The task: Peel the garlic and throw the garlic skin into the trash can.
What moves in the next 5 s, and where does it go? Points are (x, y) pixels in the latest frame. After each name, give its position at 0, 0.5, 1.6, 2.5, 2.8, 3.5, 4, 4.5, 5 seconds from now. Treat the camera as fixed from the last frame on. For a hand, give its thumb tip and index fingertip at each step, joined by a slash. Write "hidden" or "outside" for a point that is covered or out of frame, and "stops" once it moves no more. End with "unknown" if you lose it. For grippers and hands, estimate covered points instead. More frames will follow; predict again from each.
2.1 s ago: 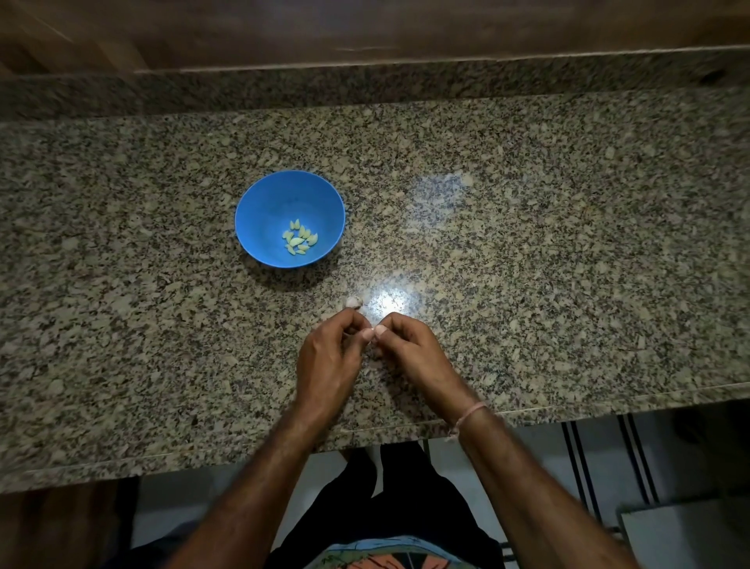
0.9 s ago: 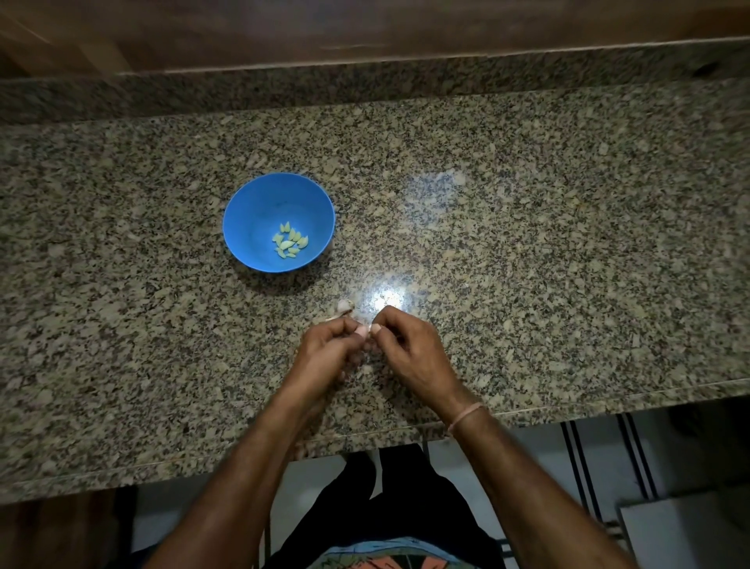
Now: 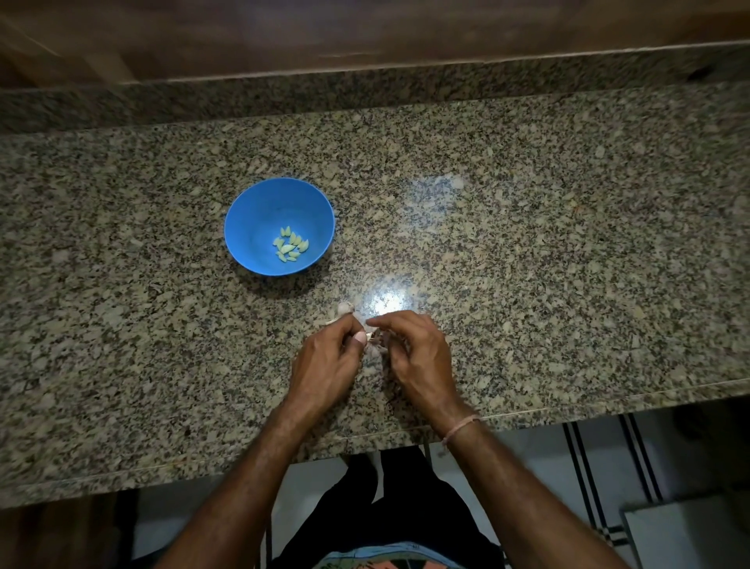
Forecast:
small garlic clove: (369, 336) (365, 330) (380, 329) (383, 332) (383, 336) (383, 340) (385, 336) (373, 337) (379, 337)
left hand: (362, 331)/(361, 341) (356, 322)/(363, 328) (372, 322)/(374, 329) (376, 330)/(379, 340) (376, 338)/(377, 332) (374, 337)/(371, 343) (377, 335)/(377, 339) (360, 333)/(366, 340) (366, 344)/(372, 337)
right hand: (380, 333)/(372, 323) (368, 325)/(375, 339) (386, 321)/(387, 334) (390, 327)/(390, 343) (389, 333)/(389, 349) (389, 338)/(390, 351) (392, 328)/(394, 346) (394, 336)/(385, 331) (386, 331)/(382, 337)

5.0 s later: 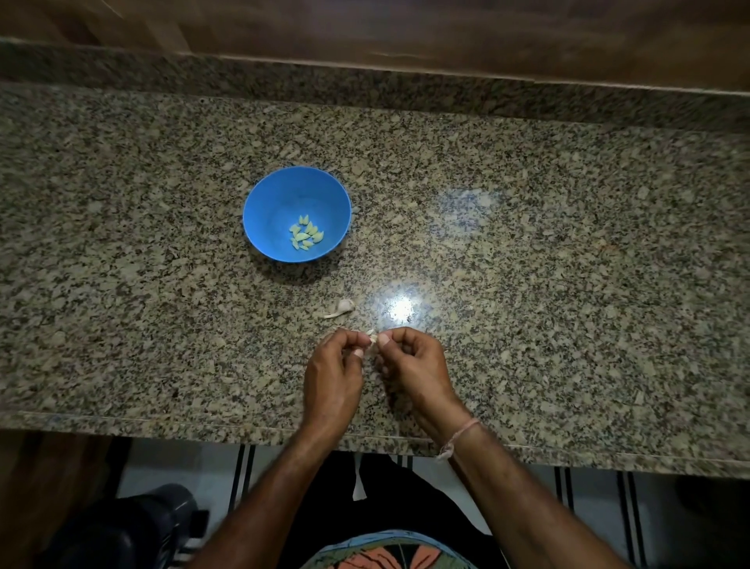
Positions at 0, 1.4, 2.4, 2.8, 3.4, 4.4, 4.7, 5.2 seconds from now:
small garlic clove: (373, 340) (377, 343) (375, 340) (374, 344) hidden hidden hidden (291, 336)
garlic skin scraps: hidden hidden hidden hidden hidden (359, 334) (354, 359) (323, 382)
left hand: (358, 345)/(366, 340) (372, 338)/(374, 345) (369, 336)/(370, 339) (368, 342)/(369, 343) (292, 339)/(286, 328) (326, 345)/(332, 342) (332, 334)/(357, 326) (298, 360)/(317, 366)
right hand: (380, 336)/(375, 341) (385, 341)/(383, 343) (384, 344)/(381, 334) (382, 343)/(381, 347) (385, 360)/(411, 307) (366, 338)/(360, 337) (351, 344)/(342, 344) (405, 337)/(407, 294)

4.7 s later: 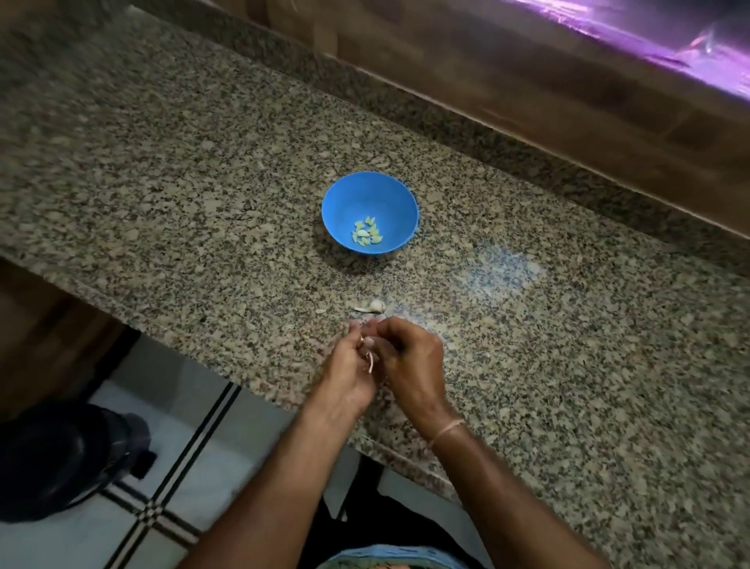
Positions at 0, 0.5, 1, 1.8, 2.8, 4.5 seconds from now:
garlic skin scraps: (369, 352) (333, 362) (302, 385) (288, 406) outside hidden
left hand: (358, 323)/(383, 325) (318, 334)/(335, 345) (288, 350)/(301, 367) (276, 370)/(287, 390) outside outside
right hand: (373, 337)/(367, 332) (422, 353)/(436, 317) (366, 373)/(391, 327) (348, 342)/(345, 336) outside (5, 455)/(26, 449)

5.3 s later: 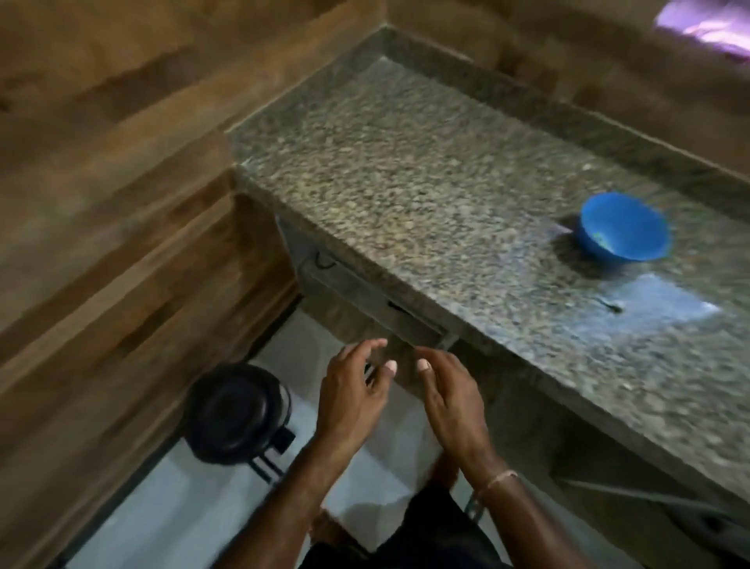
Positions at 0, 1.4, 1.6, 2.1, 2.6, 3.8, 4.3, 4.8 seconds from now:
small garlic clove: hidden (621, 242) (616, 226) hidden hidden hidden hidden hidden
garlic bulb piece with stem: (613, 307) (613, 307) (613, 307) (626, 303) (668, 308) (616, 331) (620, 333) (610, 331)
left hand: (392, 361)/(387, 340) (621, 243)/(620, 241) (611, 233)/(617, 219) (632, 300)/(641, 295) (680, 304)/(678, 300) (619, 326)/(619, 325) (624, 317)/(619, 330) (610, 320)/(612, 329)
right hand: (422, 358)/(413, 351) (611, 327)/(648, 314) (611, 326)/(648, 314) (657, 322)/(665, 308) (687, 309)/(694, 304) (630, 322)/(640, 324) (632, 326)/(637, 330) (624, 327)/(629, 326)

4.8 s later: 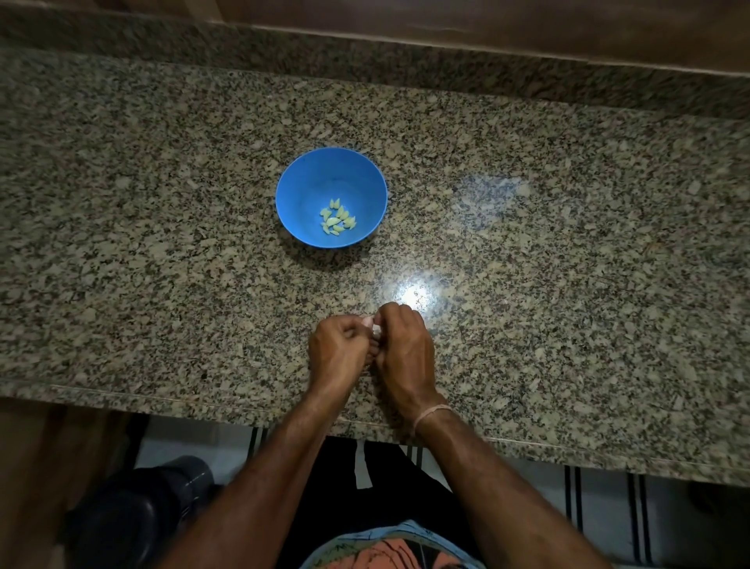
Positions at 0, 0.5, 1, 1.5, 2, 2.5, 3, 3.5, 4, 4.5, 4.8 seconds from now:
garlic bulb piece with stem: (374, 327) (378, 322) (374, 321) (374, 325) (376, 295) stops
small garlic clove: hidden hidden hidden hidden (403, 332) (385, 334) (373, 345) (384, 347) stops
left hand: (367, 318)/(373, 328) (369, 313)/(373, 331) (367, 312)/(371, 331) (366, 309)/(371, 329) (372, 301)/(359, 284) (374, 330)/(375, 327) (376, 338)/(369, 336) (371, 360)/(365, 320) (366, 364)/(365, 323) (376, 347)/(377, 339) (384, 343)/(386, 342)
right hand: (378, 325)/(378, 325) (380, 318)/(379, 323) (377, 317)/(371, 323) (388, 312)/(383, 317) (405, 329)/(405, 332) (401, 337)/(395, 329) (378, 342)/(376, 345) (385, 340)/(391, 347) (387, 332)/(390, 339) (395, 349)/(391, 345) (394, 347)/(391, 341)

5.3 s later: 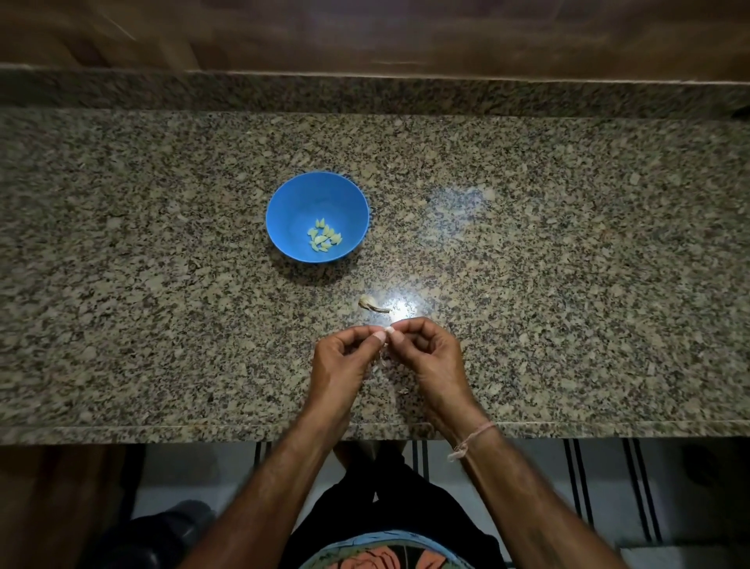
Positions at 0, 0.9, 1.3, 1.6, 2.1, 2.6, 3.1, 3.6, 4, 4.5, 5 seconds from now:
small garlic clove: (388, 333) (404, 337) (410, 334) (398, 335) (396, 338) (405, 335) (407, 333) (401, 335) (404, 341) (406, 340) (408, 333)
left hand: (380, 332)/(384, 330) (397, 341)/(402, 348) (382, 347)/(382, 343) (399, 333)/(396, 331) (394, 334)/(394, 339) (385, 340)/(394, 346) (401, 333)/(400, 328) (397, 335)/(394, 335) (399, 339)/(396, 339) (402, 338)/(397, 340) (386, 339)/(386, 336)
right hand: (391, 335)/(394, 331) (405, 341)/(403, 333) (411, 336)/(409, 328) (405, 338)/(404, 334) (403, 341)/(399, 334) (405, 341)/(402, 329) (413, 333)/(405, 333) (409, 342)/(408, 339) (408, 343)/(410, 340) (410, 340)/(411, 338) (413, 339)/(410, 334)

